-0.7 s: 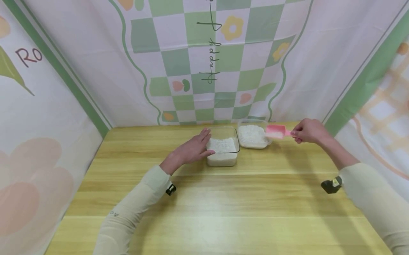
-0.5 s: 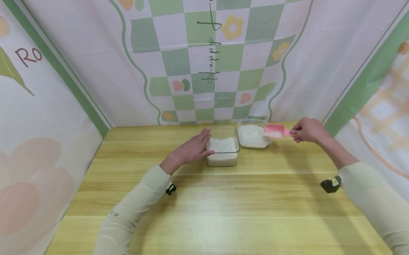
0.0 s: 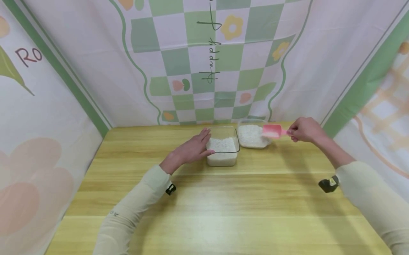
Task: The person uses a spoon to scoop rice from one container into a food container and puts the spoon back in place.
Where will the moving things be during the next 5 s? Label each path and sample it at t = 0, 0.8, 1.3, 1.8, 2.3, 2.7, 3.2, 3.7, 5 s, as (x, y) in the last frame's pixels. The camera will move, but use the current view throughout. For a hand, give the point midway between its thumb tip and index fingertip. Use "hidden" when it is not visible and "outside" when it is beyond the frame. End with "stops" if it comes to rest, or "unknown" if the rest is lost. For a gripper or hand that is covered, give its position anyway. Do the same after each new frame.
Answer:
pink plastic scoop: (273, 131) (271, 130) (262, 128) (232, 134) (222, 138) (226, 146) (220, 145) (221, 143) (248, 130)
right hand: (297, 133) (293, 132) (286, 130) (258, 133) (242, 136) (244, 140) (241, 145) (246, 142) (274, 137)

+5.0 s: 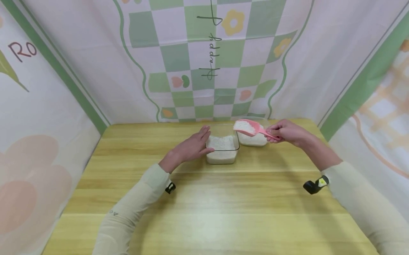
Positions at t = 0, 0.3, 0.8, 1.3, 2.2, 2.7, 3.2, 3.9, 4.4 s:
pink plastic scoop: (248, 127) (260, 128) (266, 129) (265, 130) (263, 126) (263, 124) (264, 122) (266, 120) (258, 119)
right hand: (274, 135) (285, 133) (291, 132) (289, 132) (286, 128) (285, 126) (285, 122) (288, 124) (283, 121)

